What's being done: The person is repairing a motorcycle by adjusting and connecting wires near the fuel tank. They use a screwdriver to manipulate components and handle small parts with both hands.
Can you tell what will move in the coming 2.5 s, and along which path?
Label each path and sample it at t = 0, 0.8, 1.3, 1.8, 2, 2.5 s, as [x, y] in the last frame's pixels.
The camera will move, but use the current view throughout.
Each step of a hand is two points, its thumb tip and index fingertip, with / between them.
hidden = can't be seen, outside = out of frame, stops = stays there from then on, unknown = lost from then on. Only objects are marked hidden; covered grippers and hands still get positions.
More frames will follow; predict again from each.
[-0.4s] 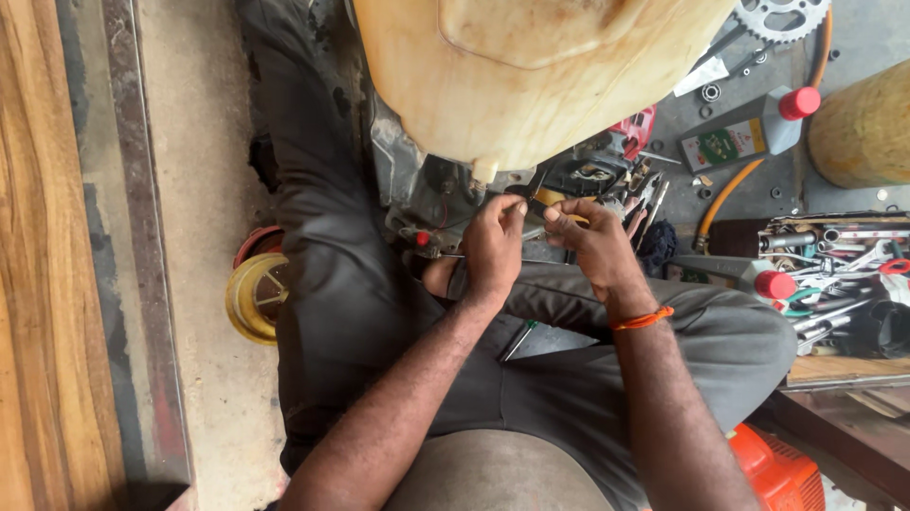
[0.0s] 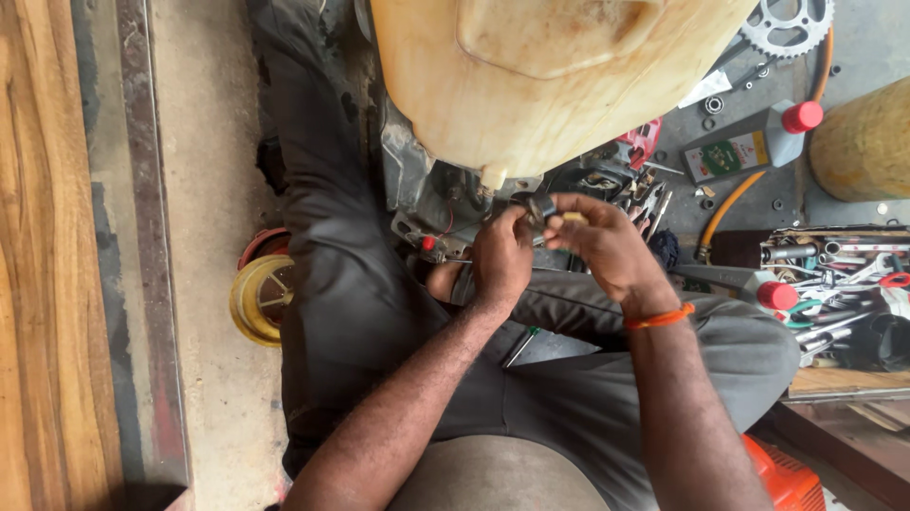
right hand: [556, 217]/[543, 205] [552, 216]/[539, 194] [554, 219]/[552, 224] [548, 208]/[540, 190] [526, 194]/[547, 187] [553, 217]/[546, 200]

